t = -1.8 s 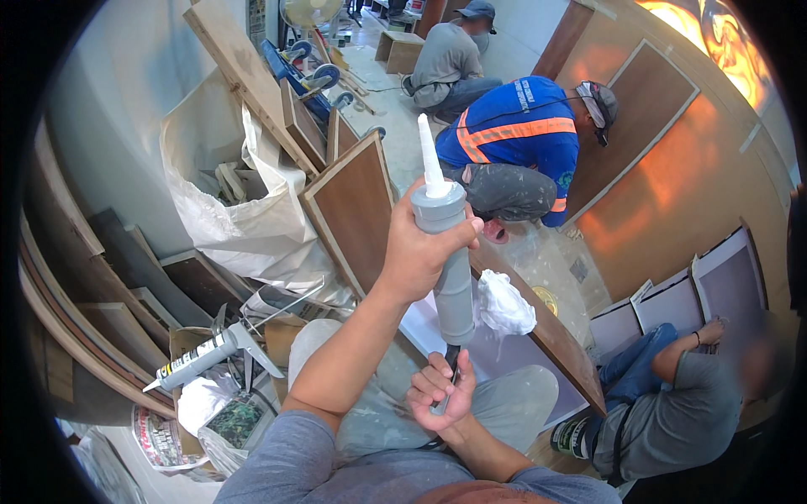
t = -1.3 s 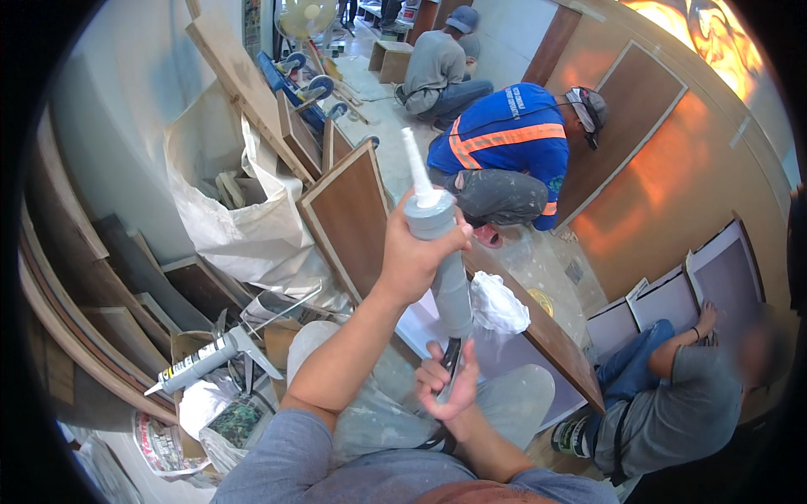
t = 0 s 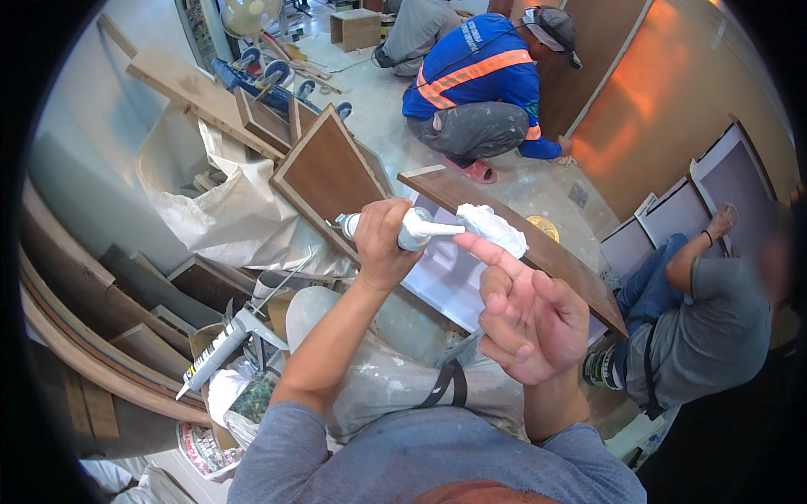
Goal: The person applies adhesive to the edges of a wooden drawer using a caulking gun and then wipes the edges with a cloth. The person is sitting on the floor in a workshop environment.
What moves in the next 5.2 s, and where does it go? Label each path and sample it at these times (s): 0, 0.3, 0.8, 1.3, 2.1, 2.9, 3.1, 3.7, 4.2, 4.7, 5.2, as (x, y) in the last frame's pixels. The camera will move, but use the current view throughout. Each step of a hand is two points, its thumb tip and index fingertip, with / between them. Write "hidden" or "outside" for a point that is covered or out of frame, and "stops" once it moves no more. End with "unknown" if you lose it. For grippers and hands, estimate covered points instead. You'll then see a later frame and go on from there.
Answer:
gray caulking gun with white nozzle: (385, 228) (384, 232) (356, 232) (353, 215) (355, 219) (347, 230) (339, 239) (339, 255) (348, 252) (354, 252) (368, 231)
left hand: (422, 226)/(410, 203) (423, 227)/(410, 204) (375, 187)/(363, 173) (359, 187)/(341, 171) (356, 194)/(343, 175) (350, 191)/(346, 182) (342, 185)/(341, 180) (335, 191)/(331, 190) (348, 186)/(343, 187) (352, 192)/(341, 182) (338, 190)/(325, 175)
right hand: (549, 272)/(466, 242) (563, 265)/(489, 226) (434, 261)/(429, 254) (422, 256)/(417, 253) (433, 239)/(435, 242) (449, 221)/(444, 217) (454, 218)/(454, 206) (452, 210)/(454, 206) (436, 233)/(441, 213) (414, 286)/(419, 313) (438, 268)/(399, 270)

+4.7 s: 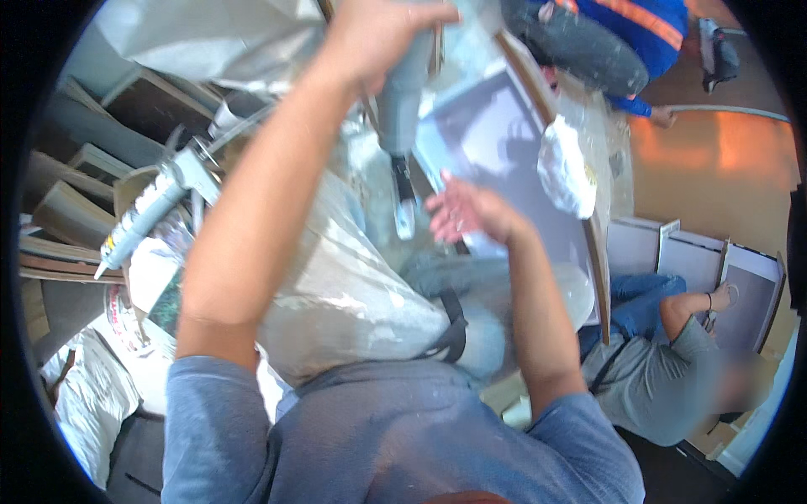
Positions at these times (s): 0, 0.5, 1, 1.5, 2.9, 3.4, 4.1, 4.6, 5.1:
gray caulking gun with white nozzle: (401, 103) (453, 86) (462, 94) (454, 90) (382, 47) (355, 92) (367, 79) (375, 70) (378, 66)
left hand: (451, 14)/outside outside (502, 19)/outside (484, 3)/outside (457, 25)/outside outside unknown
right hand: (446, 177)/(431, 209) (505, 181)/(456, 159) (500, 189)/(447, 184) (491, 175)/(447, 183) (584, 65)/outside (501, 124)/(515, 111) (511, 99)/(524, 82) (502, 103)/(519, 84) (487, 114)/(504, 91)

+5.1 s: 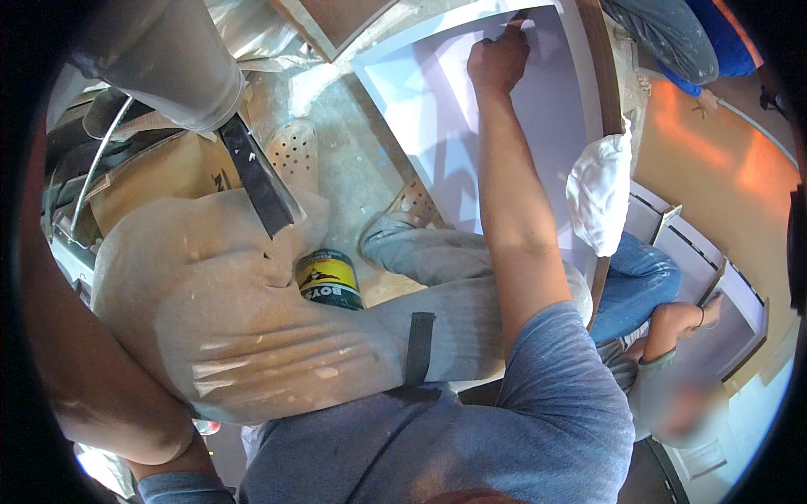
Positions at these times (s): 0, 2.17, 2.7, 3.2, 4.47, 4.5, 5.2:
gray caulking gun with white nozzle: (170, 69) hidden (252, 10) (239, 32) (200, 35) (194, 37) (203, 14)
white cloth: (600, 192) (600, 192) (605, 186) (624, 140) (437, 73) (455, 59) (432, 47)
right hand: (491, 43)/(522, 18) (452, 53)/(476, 30) (640, 181)/(655, 139) (622, 175)/(642, 151) (462, 53)/(478, 39) (476, 51)/(492, 39) (431, 53)/(442, 40)

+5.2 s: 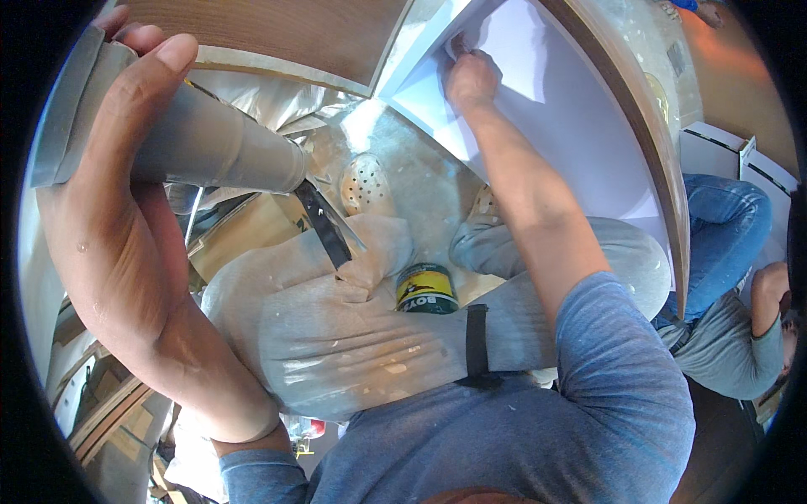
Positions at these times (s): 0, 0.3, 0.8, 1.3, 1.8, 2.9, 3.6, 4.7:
gray caulking gun with white nozzle: (214, 145) (211, 140) (201, 150) (201, 145) (204, 147) (207, 145) (212, 144) (254, 154)
white cloth: (454, 53) (454, 51) (446, 58) (466, 89) (446, 67) (455, 72) (429, 66) (460, 126)
left hand: (151, 88)/(150, 51) (157, 71)/(132, 37) (155, 77)/(125, 46) (162, 65)/(133, 33) (158, 77)/(127, 43) (162, 64)/(131, 33) (169, 57)/(135, 26) (202, 76)/(159, 35)
right hand: (453, 60)/(459, 43) (457, 57)/(462, 48) (447, 63)/(449, 52) (455, 64)/(464, 64) (445, 69)/(453, 57) (459, 48)/(447, 48) (447, 45)/(438, 51) (478, 104)/(494, 98)

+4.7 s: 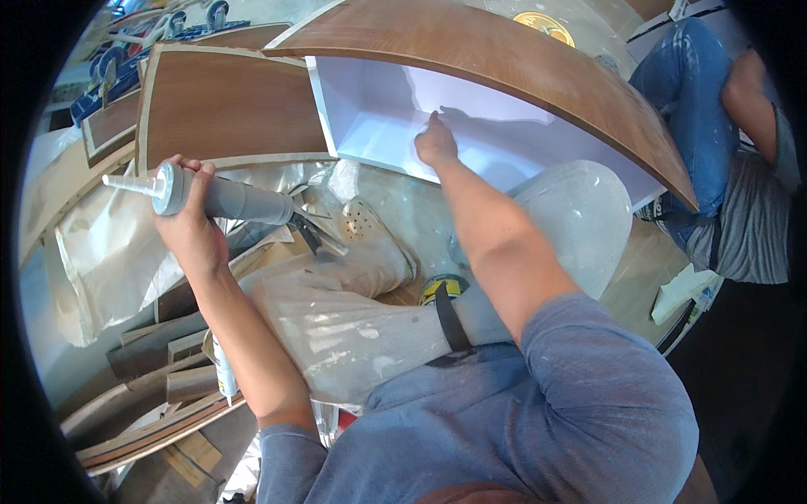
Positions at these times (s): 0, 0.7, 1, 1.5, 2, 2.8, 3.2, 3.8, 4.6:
gray caulking gun with white nozzle: (237, 199) (249, 171) (243, 179) (232, 175) (221, 187) (231, 210) (231, 205) stops
white cloth: (429, 154) (367, 182) (342, 155) (450, 54) (489, 75) stops
left hand: (204, 170)/(182, 158) (226, 132)/(203, 120) (211, 143)/(191, 130) (188, 145)/(171, 135) (174, 160)/(162, 152) (188, 185)/(177, 173) (186, 183)/(175, 172) (188, 181)/(178, 167) (193, 179)/(180, 166)
right hand: (424, 129)/(437, 117) (364, 171)/(353, 176) (376, 178)/(362, 139) (472, 49)/(473, 33) (527, 125)/(538, 112) (525, 163)/(524, 162) (544, 161)/(545, 159) (553, 173)/(562, 171) (541, 161)/(543, 154)

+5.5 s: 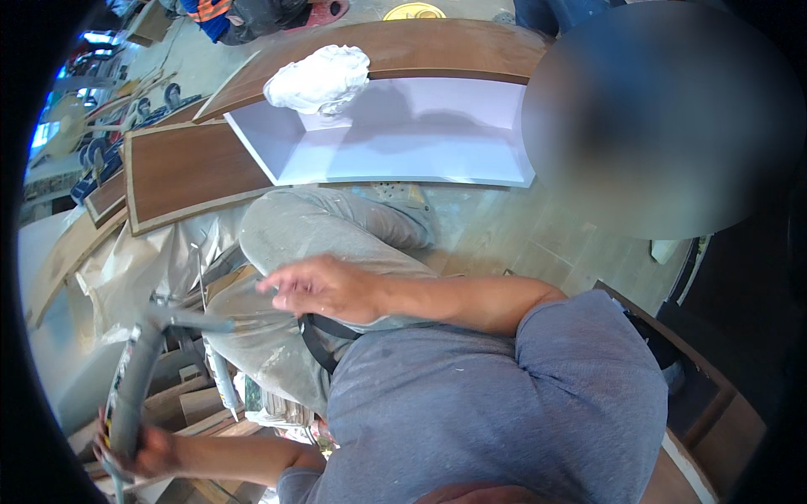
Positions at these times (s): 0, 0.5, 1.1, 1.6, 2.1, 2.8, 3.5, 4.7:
gray caulking gun with white nozzle: (135, 372) (173, 422) (151, 344) (189, 211) (167, 294) (161, 246) (183, 194) (196, 199)
left hand: (108, 447)/(98, 437) (143, 498)/(131, 486) (103, 435)/(87, 409) (99, 274)/(91, 227) (80, 348)/(67, 299) (106, 228)/(99, 206) (127, 181)/(120, 169) (201, 172)/(175, 177)
right hand: (287, 298)/(274, 288) (252, 437)/(245, 458) (221, 331)/(213, 352) (245, 235)/(226, 247) (265, 301)/(261, 342) (284, 267)/(287, 307) (300, 217)/(294, 251) (326, 145)/(242, 114)

